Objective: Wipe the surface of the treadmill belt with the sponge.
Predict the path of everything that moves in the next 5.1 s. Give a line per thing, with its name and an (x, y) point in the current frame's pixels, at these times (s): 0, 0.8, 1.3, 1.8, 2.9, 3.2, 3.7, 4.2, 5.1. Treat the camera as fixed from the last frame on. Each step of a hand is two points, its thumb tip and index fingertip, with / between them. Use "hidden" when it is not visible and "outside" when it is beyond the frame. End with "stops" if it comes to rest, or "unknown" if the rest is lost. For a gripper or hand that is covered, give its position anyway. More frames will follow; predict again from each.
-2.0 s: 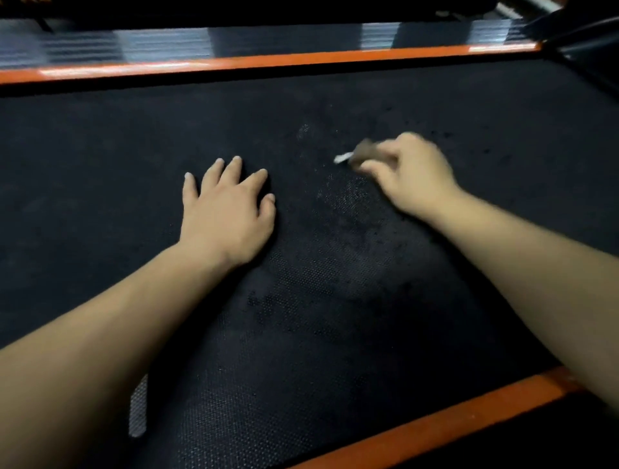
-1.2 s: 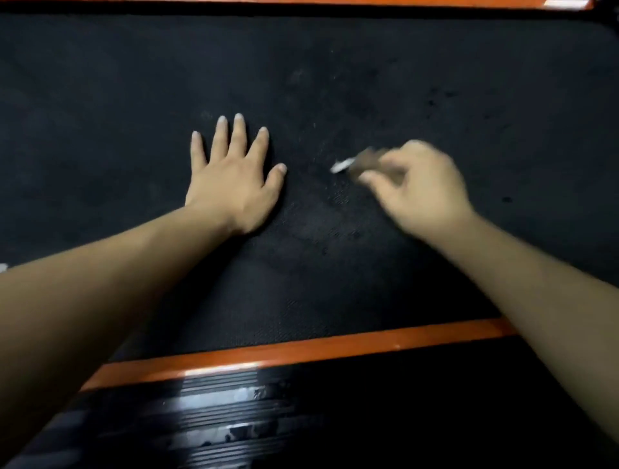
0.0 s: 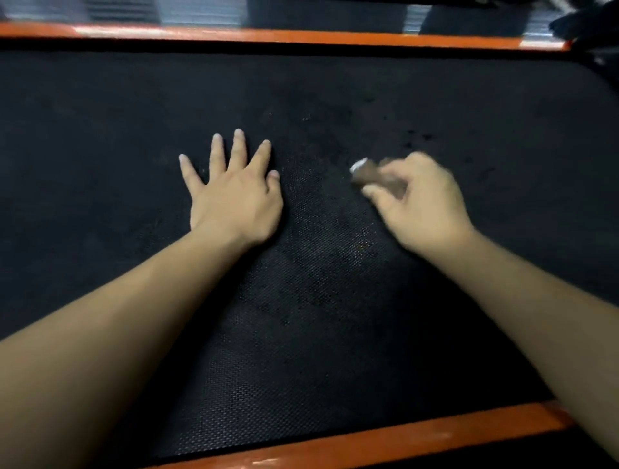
brown sponge with white tag: (377, 177) (321, 159) (336, 107) (341, 68) (373, 58) (381, 74) (383, 116) (387, 219) (460, 200)
left hand: (272, 167)/(263, 137) (273, 168)/(262, 137) (279, 169)/(263, 136) (319, 159)/(288, 131) (320, 160)/(290, 124) (320, 161)/(291, 129) (314, 160)/(289, 133) (312, 163)/(288, 136) (338, 167)/(316, 135)
right hand: (364, 183)/(370, 175) (312, 165)/(314, 159) (325, 117)/(330, 112) (333, 74)/(340, 76) (365, 56)/(380, 74) (372, 72)/(378, 84) (371, 123)/(377, 127) (377, 232)/(413, 246) (444, 206)/(452, 206)

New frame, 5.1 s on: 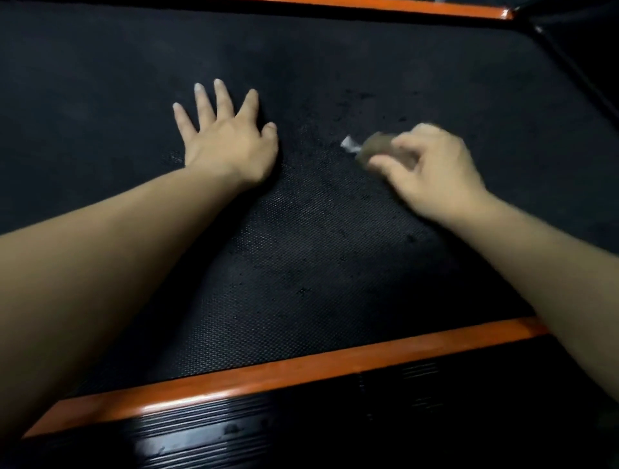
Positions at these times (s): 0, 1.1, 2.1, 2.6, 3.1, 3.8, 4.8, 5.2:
brown sponge with white tag: (384, 151) (348, 89) (303, 83) (330, 17) (318, 22) (334, 58) (401, 80) (399, 120)
left hand: (268, 123)/(247, 91) (268, 122)/(253, 93) (269, 121)/(256, 90) (268, 117)/(255, 86) (272, 117)/(257, 88) (280, 117)/(262, 87) (279, 125)/(262, 95) (279, 126)/(260, 99)
right hand: (367, 157)/(378, 159) (331, 92)/(341, 95) (293, 94)/(298, 91) (320, 19)/(331, 27) (310, 30)/(320, 37) (326, 67)/(332, 68) (385, 79)/(396, 82) (386, 125)/(396, 125)

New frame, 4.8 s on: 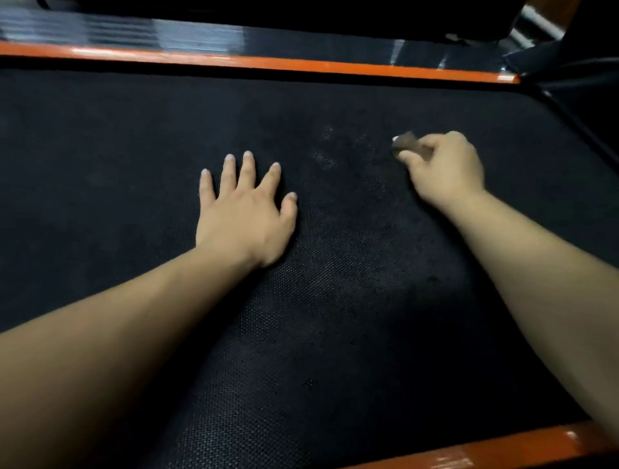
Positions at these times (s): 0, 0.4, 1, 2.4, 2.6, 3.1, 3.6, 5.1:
brown sponge with white tag: (412, 146) (410, 187) (407, 272) (389, 185) (408, 125) (391, 121) (372, 123) (432, 147)
left hand: (290, 192)/(274, 160) (290, 192)/(272, 163) (290, 190)/(266, 164) (325, 188)/(308, 155) (325, 188)/(312, 157) (345, 174)/(319, 144) (347, 173)/(322, 143) (391, 183)/(360, 153)
right hand: (396, 146)/(407, 147) (397, 193)/(408, 191) (393, 280)/(412, 285) (379, 195)/(381, 190) (398, 127)/(405, 133) (380, 130)/(385, 125) (363, 134)/(367, 130) (420, 157)/(423, 153)

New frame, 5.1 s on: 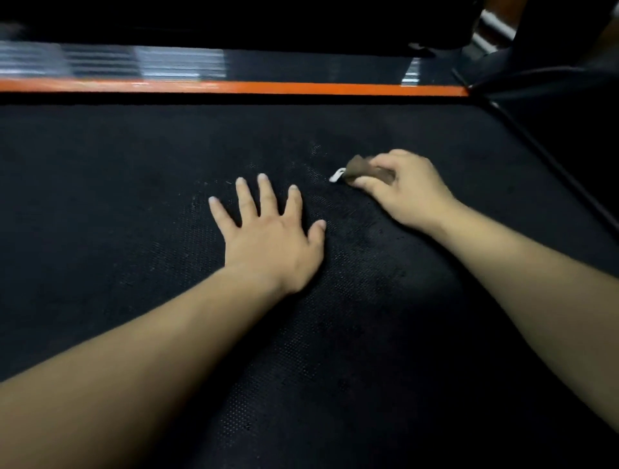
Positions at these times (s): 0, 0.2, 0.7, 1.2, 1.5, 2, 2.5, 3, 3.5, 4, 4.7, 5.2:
brown sponge with white tag: (367, 171) (409, 138) (404, 251) (465, 267) (462, 280) (446, 193) (431, 132) (407, 134) (417, 117) (461, 110) (493, 170) (519, 197)
left hand: (318, 217)/(288, 182) (323, 221)/(299, 184) (338, 234)/(320, 196) (370, 227)/(347, 189) (375, 231)/(356, 191) (386, 218)/(361, 183) (393, 221)/(368, 182) (394, 221)/(368, 182) (396, 219)/(373, 178) (403, 224)/(377, 183) (409, 232)/(385, 196) (409, 240)/(383, 199)
right hand: (354, 184)/(360, 177) (398, 142)/(406, 144) (391, 266)/(391, 255) (451, 281)/(441, 262) (448, 298)/(444, 283) (430, 201)/(435, 195) (424, 137)/(432, 136) (399, 142)/(408, 142) (409, 127)/(416, 125) (456, 115)/(464, 113) (476, 176)/(483, 173) (503, 202)/(510, 202)

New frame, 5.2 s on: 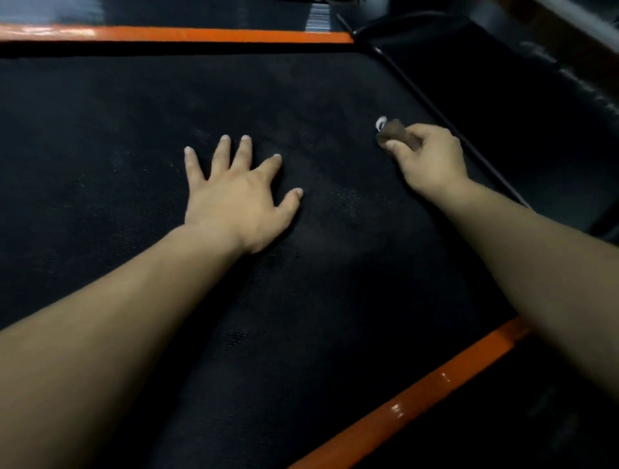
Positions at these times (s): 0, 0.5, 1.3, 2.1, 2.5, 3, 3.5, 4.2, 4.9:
brown sponge with white tag: (399, 135) (417, 168) (360, 53) (382, 104) (390, 131) (432, 140) (465, 159) (504, 194) (483, 254)
left hand: (299, 187)/(274, 151) (335, 155)/(297, 128) (343, 153)/(309, 120) (342, 154)/(306, 124) (340, 156)/(304, 127) (340, 163)/(308, 132) (360, 227)/(326, 183) (361, 231)/(324, 188) (102, 334)/(108, 266)
right hand: (385, 141)/(393, 141) (410, 175)/(412, 167) (358, 56)/(363, 62) (382, 103)/(385, 106) (387, 132)/(392, 134) (429, 140)/(434, 143) (459, 157)/(465, 164) (497, 201)/(504, 202) (478, 253)/(489, 280)

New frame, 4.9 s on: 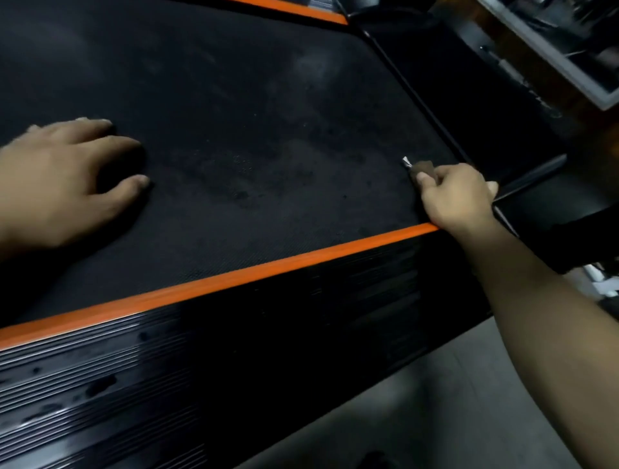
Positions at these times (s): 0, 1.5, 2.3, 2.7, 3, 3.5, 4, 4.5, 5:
brown sponge with white tag: (425, 173) outside hidden hidden hidden hidden hidden hidden hidden
left hand: (146, 169)/(143, 140) outside unknown
right hand: (421, 172)/(428, 195) outside unknown

